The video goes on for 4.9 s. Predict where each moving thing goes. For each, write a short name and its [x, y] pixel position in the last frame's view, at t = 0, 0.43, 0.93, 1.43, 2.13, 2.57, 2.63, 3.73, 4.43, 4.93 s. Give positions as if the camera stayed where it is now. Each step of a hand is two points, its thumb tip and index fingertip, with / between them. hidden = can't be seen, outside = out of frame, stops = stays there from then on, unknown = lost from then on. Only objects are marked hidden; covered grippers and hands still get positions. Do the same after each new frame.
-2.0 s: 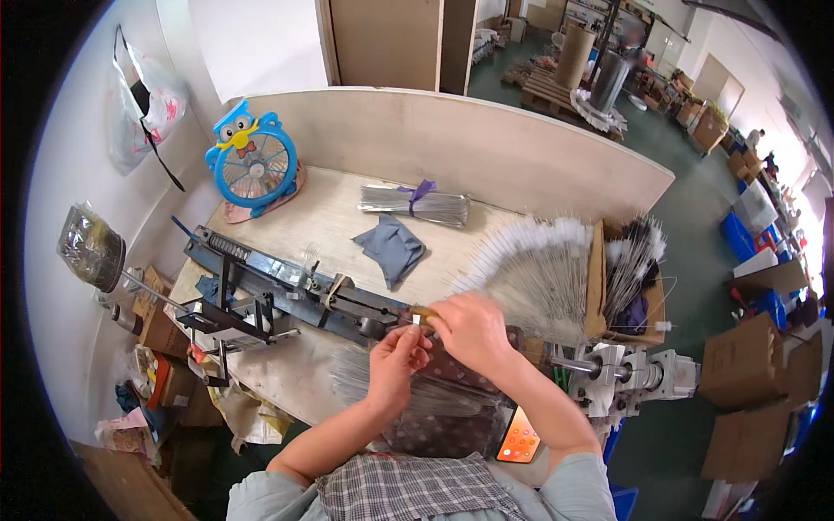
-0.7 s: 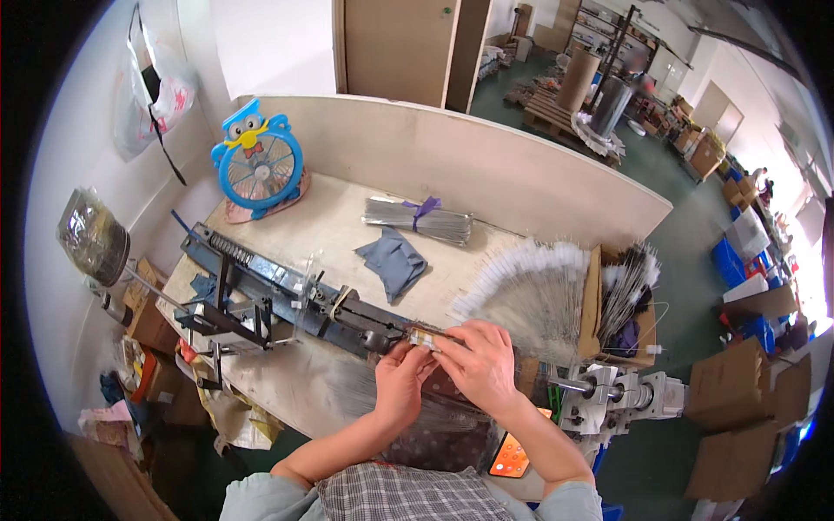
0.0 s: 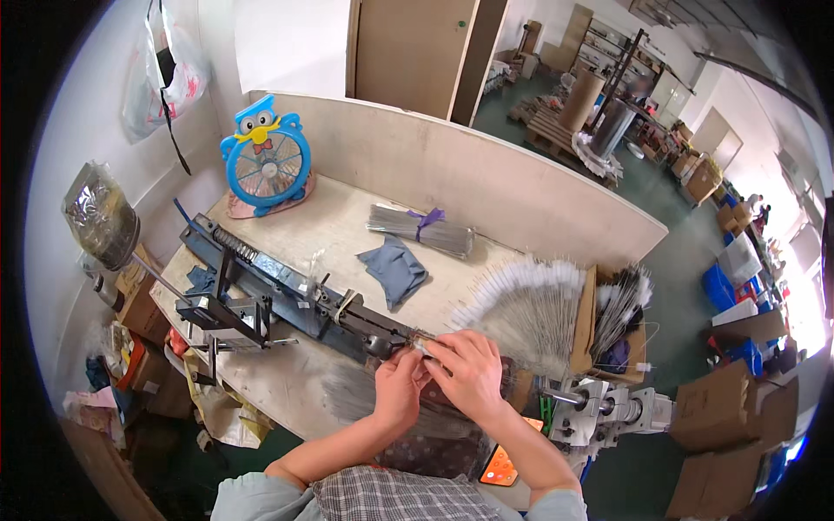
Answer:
small brass bristle comb: [425, 341] [426, 345] [428, 347] [427, 359] [429, 370] stops
white-wrapped clamp lever: hidden hidden hidden hidden [408, 378] [408, 378] [408, 378] [408, 378] [332, 340] [404, 378]
wire brush stem: hidden hidden hidden hidden hidden [446, 412] [453, 406] [497, 383] [483, 366] [471, 363]
white bristle tuft: [424, 346] [425, 349] [426, 349] [445, 350] [445, 350] [445, 350] [445, 350] hidden hidden hidden
left hand: [414, 352]/[421, 353] [418, 354]/[422, 348] [397, 345]/[419, 348] [385, 346]/[419, 348] [179, 349]/[189, 357] [270, 372]/[281, 369] [312, 371]/[323, 365] [490, 375]/[501, 377] [340, 343]/[369, 364] [407, 375]/[402, 377]
right hand: [432, 363]/[434, 346] [437, 364]/[440, 348] [453, 368]/[458, 355] [470, 377]/[471, 367] [447, 423]/[450, 421] [499, 424]/[496, 416] [511, 423]/[507, 412] [544, 389]/[541, 380] [410, 348]/[415, 342] [431, 351]/[430, 344]

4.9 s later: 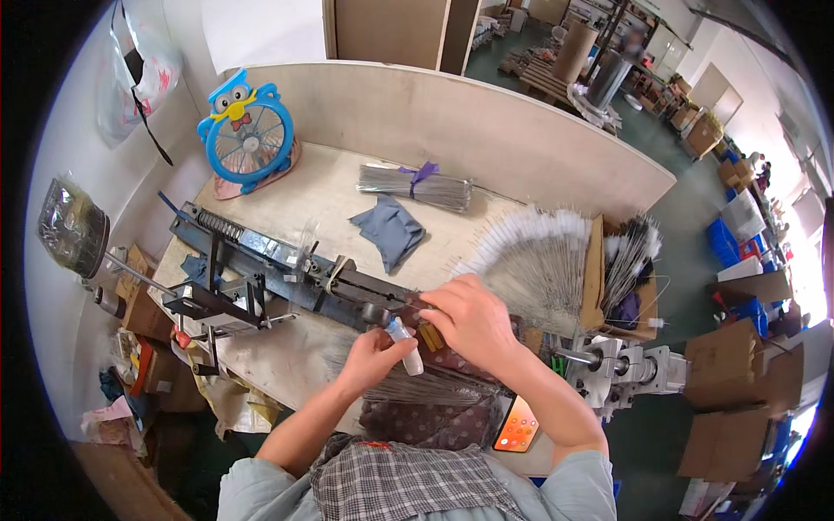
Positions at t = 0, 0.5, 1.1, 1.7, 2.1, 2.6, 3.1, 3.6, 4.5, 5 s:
small brass bristle comb: [431, 337] [435, 345] [439, 353] [474, 327] [475, 342] [433, 307] [429, 316] [425, 307] stops
white bristle tuft: hidden hidden hidden [455, 329] [489, 319] [426, 313] stops
left hand: [410, 342]/[405, 344] [393, 350]/[380, 341] [268, 326]/[276, 330] [426, 339]/[432, 342] [447, 324]/[452, 326] [418, 318]/[427, 325] [394, 306]/[423, 307] [416, 317]/[421, 313] [420, 320]/[425, 315] [406, 313]/[422, 312]
right hand: [432, 314]/[430, 308] [424, 351]/[429, 336] [441, 359]/[449, 347] [490, 331]/[491, 318] [489, 347]/[489, 335] [442, 313]/[444, 304] [426, 325]/[432, 301] [441, 328]/[439, 313] [441, 327]/[444, 308] [447, 330]/[452, 312]

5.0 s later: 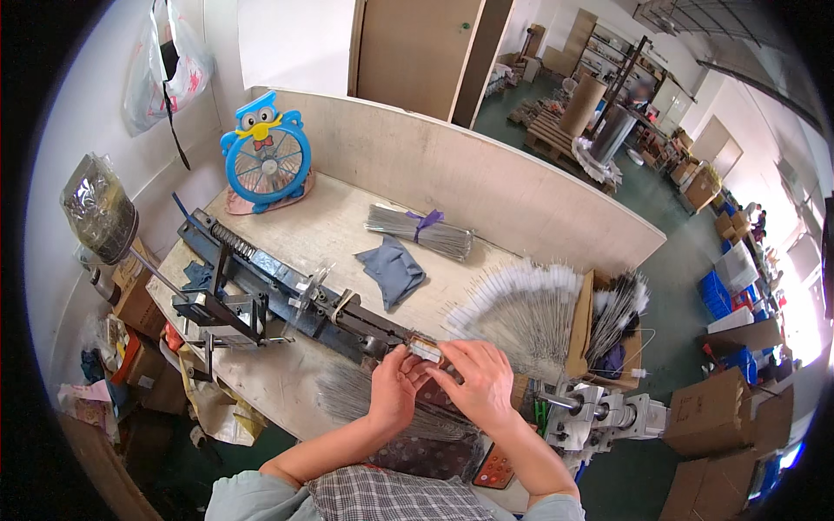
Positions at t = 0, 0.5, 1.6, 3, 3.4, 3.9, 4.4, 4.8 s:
small brass bristle comb: [425, 346] [423, 360] [422, 367] [422, 367] [419, 366] [416, 366] [413, 365] [423, 386]
wire brush stem: hidden hidden hidden [509, 380] [479, 371] [472, 372] [463, 368] [463, 368]
white bristle tuft: [425, 350] [443, 351] [443, 351] hidden hidden hidden hidden hidden
left hand: [403, 350]/[418, 350] [382, 347]/[418, 353] [271, 372]/[284, 367] [503, 376]/[506, 366] [361, 367]/[385, 388] [398, 375]/[381, 388] [401, 385]/[396, 383] [286, 346]/[293, 352]
right hand: [440, 368]/[446, 352] [458, 376]/[458, 365] [478, 435]/[473, 429] [523, 382]/[524, 378] [418, 358]/[421, 352] [408, 347]/[412, 343] [419, 383]/[421, 363] [423, 389]/[427, 382]

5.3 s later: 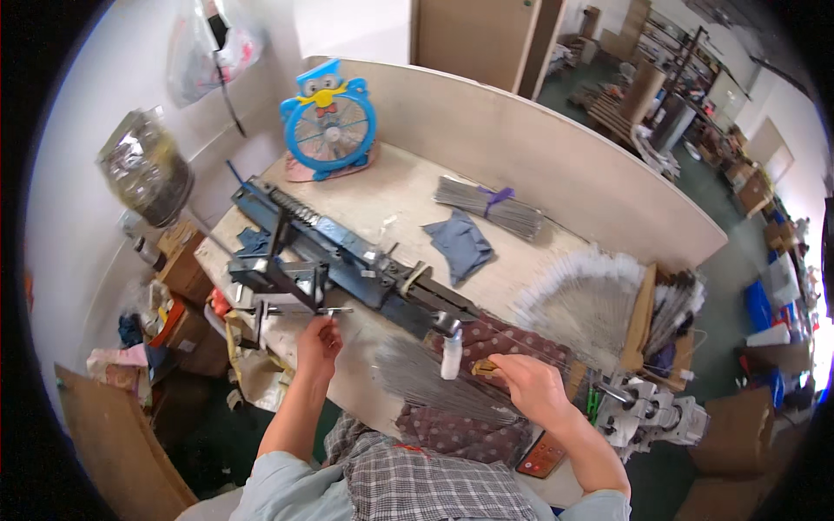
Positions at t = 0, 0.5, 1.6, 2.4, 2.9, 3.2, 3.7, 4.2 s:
small brass bristle comb: [486, 369] [532, 342] [492, 332] [482, 322] [487, 327] stops
white bristle tuft: [330, 315] [518, 337] [484, 324] [488, 320] [491, 328] stops
left hand: [331, 317]/[338, 324] [503, 343]/[507, 348] [475, 328]/[488, 338] [470, 325]/[476, 325] [480, 332]/[483, 330] [481, 331]/[487, 326] [479, 331]/[482, 327] [479, 333]/[481, 331]
right hand: [502, 372]/[498, 355] [544, 351]/[544, 338] [501, 329]/[501, 325] [491, 338]/[493, 322] [497, 345]/[499, 326] stops

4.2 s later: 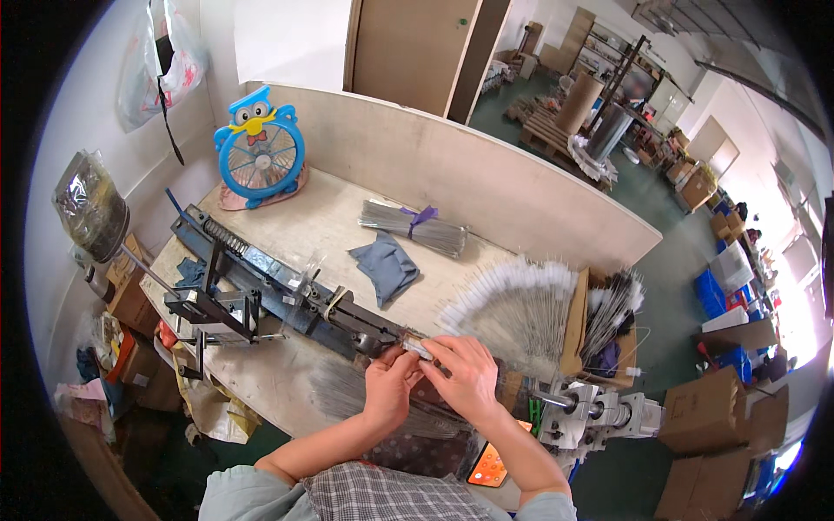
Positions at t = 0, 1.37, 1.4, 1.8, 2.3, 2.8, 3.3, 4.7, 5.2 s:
small brass bristle comb: [420, 345] [410, 363] stops
white-wrapped clamp lever: [397, 375] [397, 375] [397, 375] [397, 375] [396, 378] [333, 345] [389, 378] [327, 341] [393, 377]
wire brush stem: hidden hidden hidden hidden [452, 402] [457, 385] [503, 381] [470, 370] [463, 366]
left hand: [409, 353]/[411, 352] [260, 353]/[270, 356] [236, 352]/[246, 357] [181, 350]/[193, 354] [365, 374]/[369, 366] [352, 357]/[377, 376] [486, 378]/[499, 377] [326, 323]/[345, 352] [395, 370]/[393, 375]
right hand: [428, 362]/[428, 344] [454, 421]/[452, 413] [448, 424]/[446, 417] [451, 422]/[451, 420] [513, 414]/[509, 401] [524, 365]/[520, 362] [538, 388]/[534, 378] [409, 347]/[412, 344] [420, 350]/[423, 342]

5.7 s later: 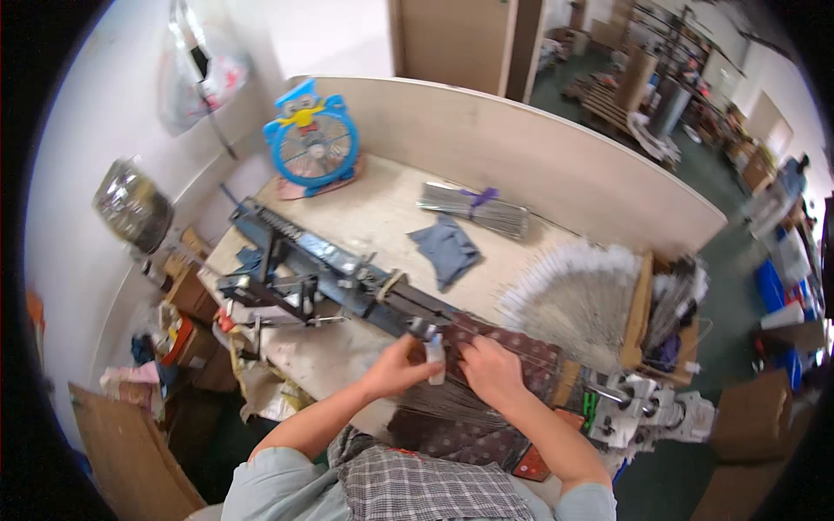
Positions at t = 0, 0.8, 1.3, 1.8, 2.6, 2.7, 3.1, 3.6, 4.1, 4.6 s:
small brass bristle comb: [475, 355] [493, 365] [515, 363] [477, 325] stops
white bristle tuft: hidden [341, 332] [504, 344] [471, 330] [467, 330] [464, 329] [465, 333] [473, 334] stops
left hand: [432, 366]/[421, 360] [341, 338]/[346, 343] [493, 349]/[498, 350] [463, 338]/[470, 341] [451, 331]/[466, 333] [457, 335]/[465, 334] [462, 338]/[466, 334] [454, 334]/[465, 333] [464, 339]/[469, 331] [439, 329]/[465, 332]
right hand: [464, 360]/[465, 348] [507, 372]/[507, 357] [528, 368]/[528, 354] [484, 335]/[490, 325] [474, 343]/[478, 324] [477, 345]/[478, 328] [481, 349]/[481, 333] [479, 347]/[483, 328] [483, 348]/[486, 332] [469, 343]/[479, 320]

